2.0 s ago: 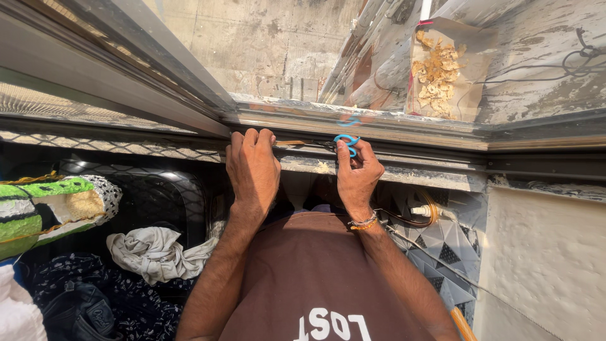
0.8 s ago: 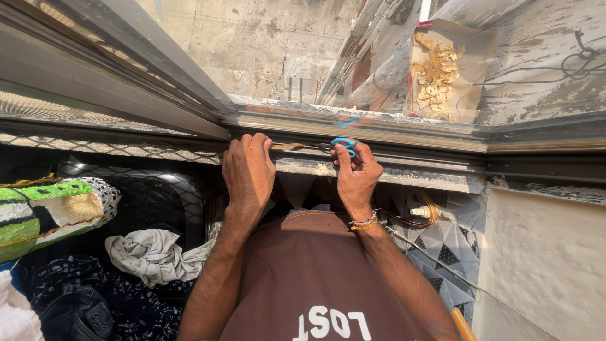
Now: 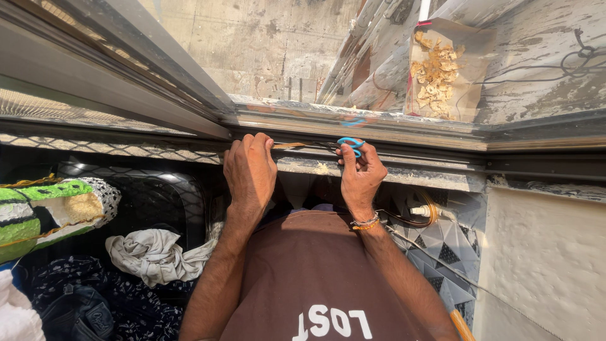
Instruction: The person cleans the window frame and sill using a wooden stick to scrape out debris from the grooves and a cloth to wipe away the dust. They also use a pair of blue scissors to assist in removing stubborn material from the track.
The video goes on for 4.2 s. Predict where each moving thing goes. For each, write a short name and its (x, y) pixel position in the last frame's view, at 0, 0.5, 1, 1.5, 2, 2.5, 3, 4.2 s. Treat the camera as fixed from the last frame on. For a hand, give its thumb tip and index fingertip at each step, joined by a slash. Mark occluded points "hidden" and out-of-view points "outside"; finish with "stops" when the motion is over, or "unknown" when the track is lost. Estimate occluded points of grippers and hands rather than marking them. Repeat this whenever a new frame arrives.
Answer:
blue-handled scissors: (341, 146) (340, 146) (341, 147) (347, 153) (355, 171) (346, 174) (337, 182) (393, 175)
thin wooden stick: (281, 146) (282, 146) (283, 146) (289, 156) (289, 186) (268, 177) (256, 186) (310, 166)
left hand: (270, 140)/(267, 145) (270, 140)/(268, 145) (271, 141)/(268, 144) (273, 151)/(271, 153) (275, 184)/(275, 187) (251, 183)/(252, 183) (233, 197)/(233, 195) (307, 178)/(304, 175)
right hand: (344, 148)/(347, 141) (342, 146)/(345, 140) (343, 147)/(346, 140) (347, 156)/(349, 149) (360, 173)/(362, 169) (349, 177)/(349, 170) (335, 187)/(335, 181) (414, 180)/(433, 174)

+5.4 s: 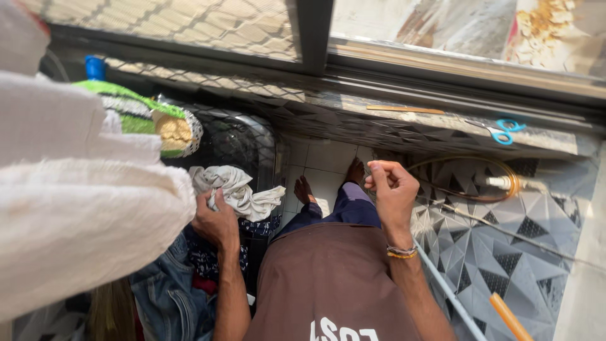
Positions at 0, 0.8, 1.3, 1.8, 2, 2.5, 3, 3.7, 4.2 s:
white cleaning cloth: (233, 191) (405, 190) (430, 145) (445, 136) (436, 148) (432, 155) (455, 133) (480, 116) (473, 115)
left hand: (221, 191)/(212, 193) (460, 190)/(426, 157) (430, 135)/(416, 129) (464, 130)/(453, 126) (461, 146)/(436, 146) (457, 141)/(434, 145) (492, 113)/(469, 117) (509, 81)/(492, 95) (497, 78)/(488, 81)
right hand: (376, 164)/(371, 163) (434, 187)/(427, 175) (464, 140)/(467, 125) (479, 139)/(470, 128) (469, 149)/(462, 145) (473, 147)/(468, 144) (510, 129)/(496, 121) (534, 98)/(521, 97) (523, 103)/(510, 102)

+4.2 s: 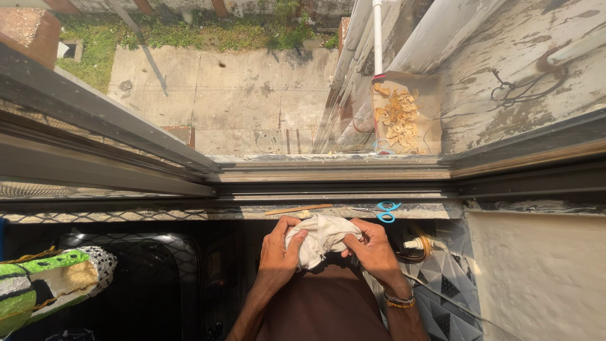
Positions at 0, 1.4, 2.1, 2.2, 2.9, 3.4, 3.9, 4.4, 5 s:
white cleaning cloth: (322, 237) (285, 270) (276, 274) (276, 275) (278, 269) (268, 276) (253, 295) (250, 307) (266, 291)
left hand: (303, 230)/(303, 228) (286, 268)/(286, 268) (277, 267)/(279, 268) (277, 266)/(278, 267) (280, 260)/(281, 261) (267, 267)/(269, 266) (252, 287)/(256, 285) (247, 298)/(253, 295) (265, 286)/(269, 281)

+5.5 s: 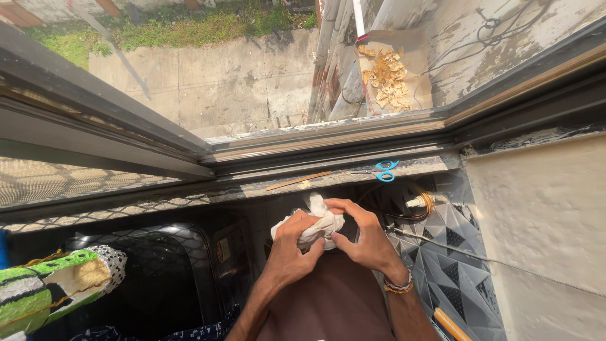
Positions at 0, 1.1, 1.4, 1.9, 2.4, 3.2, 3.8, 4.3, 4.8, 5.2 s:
thin wooden stick: (298, 181) (298, 181) (298, 181) (298, 181) (298, 181) (322, 176) (316, 182) (424, 168) (426, 154) (428, 147)
white cleaning cloth: (315, 224) (321, 197) (306, 216) (326, 219) (387, 173) (395, 157) (383, 159) (393, 153) stops
left hand: (321, 241)/(324, 225) (313, 190)/(317, 192) (292, 197)/(298, 198) (301, 210)/(306, 208) (362, 166)/(362, 157) (327, 179)/(325, 173) (310, 183)/(308, 179) (377, 176)/(375, 160) (371, 174)/(369, 147) (370, 169)/(369, 149)
right hand: (333, 236)/(329, 203) (328, 199)/(334, 199) (316, 206)/(317, 204) (357, 216)/(354, 204) (422, 164)/(425, 155) (423, 152)/(426, 146) (376, 169)/(372, 164) (420, 157)/(419, 151) (423, 140)/(422, 135) (422, 136)/(419, 132)

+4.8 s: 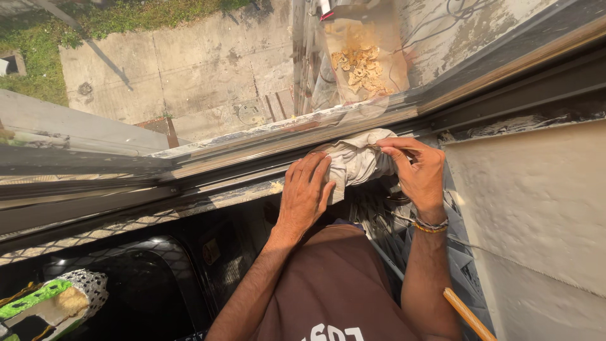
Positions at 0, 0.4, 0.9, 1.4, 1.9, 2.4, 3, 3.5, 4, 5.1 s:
thin wooden stick: (398, 151) (397, 143) (354, 160) (208, 202) (193, 205) (297, 181) hidden hidden (444, 163) (413, 195)
white cleaning cloth: (357, 160) (357, 161) (323, 175) (200, 207) (194, 208) (297, 182) (344, 167) (437, 147) (443, 142) (375, 197)
left hand: (334, 184)/(328, 157) (332, 180)/(328, 160) (293, 190)/(296, 176) (191, 216)/(178, 210) (195, 215)/(175, 205) (285, 200)/(275, 178) (324, 190)/(320, 172) (422, 192)/(426, 160) (423, 175)/(432, 154) (385, 238)/(367, 205)
right hand: (386, 146)/(384, 141) (384, 141)/(381, 136) (342, 158)/(338, 154) (199, 200)/(195, 194) (195, 201)/(186, 198) (302, 176)/(296, 170) (330, 186)/(324, 172) (424, 160)/(431, 144) (443, 151)/(448, 139) (399, 202)/(388, 178)

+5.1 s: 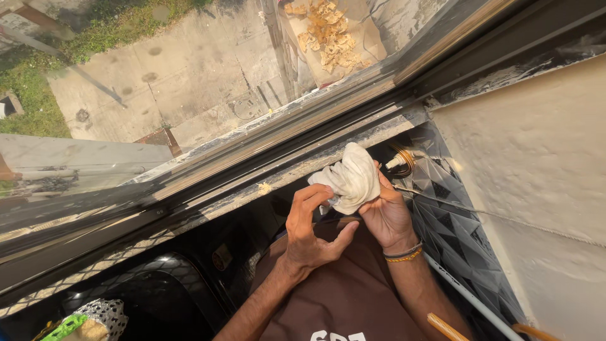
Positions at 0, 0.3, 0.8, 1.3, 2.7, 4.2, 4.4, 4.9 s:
thin wooden stick: (384, 170) (379, 179) (404, 182) (366, 194) (367, 170) (395, 154) (404, 157) (400, 163)
white cleaning cloth: (349, 178) (338, 192) (331, 204) (323, 210) (331, 189) hidden (370, 165) (367, 169)
sliding glass window panel: (227, 72) (227, 72) (227, 72) (227, 72) (227, 72) (178, 10) (164, 12) (109, 148)
left hand: (356, 222)/(327, 191) (343, 220)/(340, 213) (334, 225)/(335, 221) (318, 224)/(324, 223) (328, 188)/(320, 178) (427, 72)/(427, 52) (371, 57)/(391, 40) (235, 109)/(180, 123)
right hand: (374, 179)/(362, 156) (373, 188)/(369, 179) (408, 176)/(406, 170) (343, 213)/(339, 195) (341, 186)/(339, 187) (369, 161)/(367, 152) (374, 164)/(369, 162) (374, 173)/(368, 173)

